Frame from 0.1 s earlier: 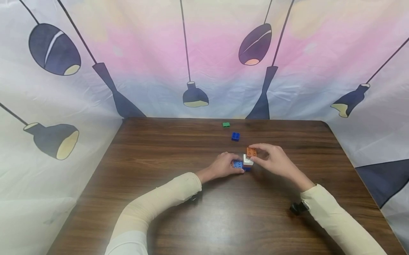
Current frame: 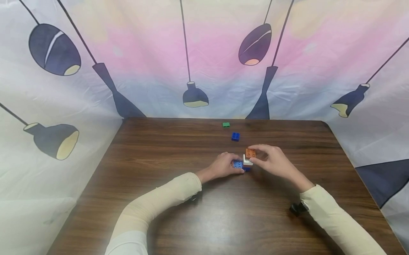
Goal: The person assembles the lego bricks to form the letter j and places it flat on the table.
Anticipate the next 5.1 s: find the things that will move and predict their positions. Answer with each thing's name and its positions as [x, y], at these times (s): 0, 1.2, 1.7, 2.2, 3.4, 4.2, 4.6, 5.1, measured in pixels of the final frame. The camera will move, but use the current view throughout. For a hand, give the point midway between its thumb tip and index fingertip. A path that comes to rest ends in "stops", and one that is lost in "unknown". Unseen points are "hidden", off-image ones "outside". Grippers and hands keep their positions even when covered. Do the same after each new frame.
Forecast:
right hand: [244, 154] [244, 157] [243, 158] [242, 157] [238, 136] [230, 136] stops

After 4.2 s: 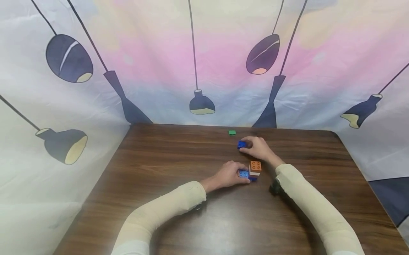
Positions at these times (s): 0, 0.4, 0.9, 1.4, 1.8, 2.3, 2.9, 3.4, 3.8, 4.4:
dark blue square lego brick: [242, 145] [242, 144] [244, 144] [251, 143] [255, 144] [258, 147] [259, 157] [258, 163] stops
right hand: [236, 144] [235, 144] [238, 144] [244, 142] [248, 144] [251, 147] [252, 158] [251, 164] stops

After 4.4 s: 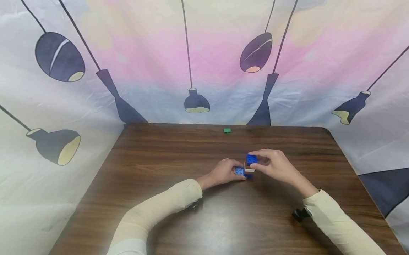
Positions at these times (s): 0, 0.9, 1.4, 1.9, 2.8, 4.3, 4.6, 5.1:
orange square lego brick: [249, 166] [249, 166] [249, 166] [249, 166] [251, 167] [240, 153] [240, 149] [239, 146]
dark blue square lego brick: [252, 159] [251, 160] [251, 160] [252, 160] [251, 160] [240, 146] [239, 142] [239, 141]
multicolored J-shaped lego assembly: [244, 170] [244, 170] [244, 170] [244, 170] [244, 170] [236, 163] [236, 161] [235, 159]
left hand: [240, 173] [240, 173] [240, 173] [240, 174] [227, 172] [218, 165] [218, 162] [218, 160]
right hand: [245, 160] [245, 161] [245, 162] [246, 163] [246, 166] [236, 149] [236, 146] [235, 145]

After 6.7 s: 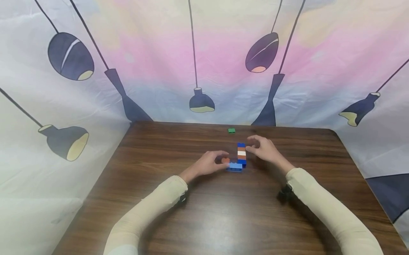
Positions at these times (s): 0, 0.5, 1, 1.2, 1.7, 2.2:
small green lego brick: [231, 130] [231, 130] [231, 130] [231, 130] [234, 133] [237, 137]
right hand: [242, 143] [239, 133] [229, 130] [227, 131] [230, 134] [235, 137]

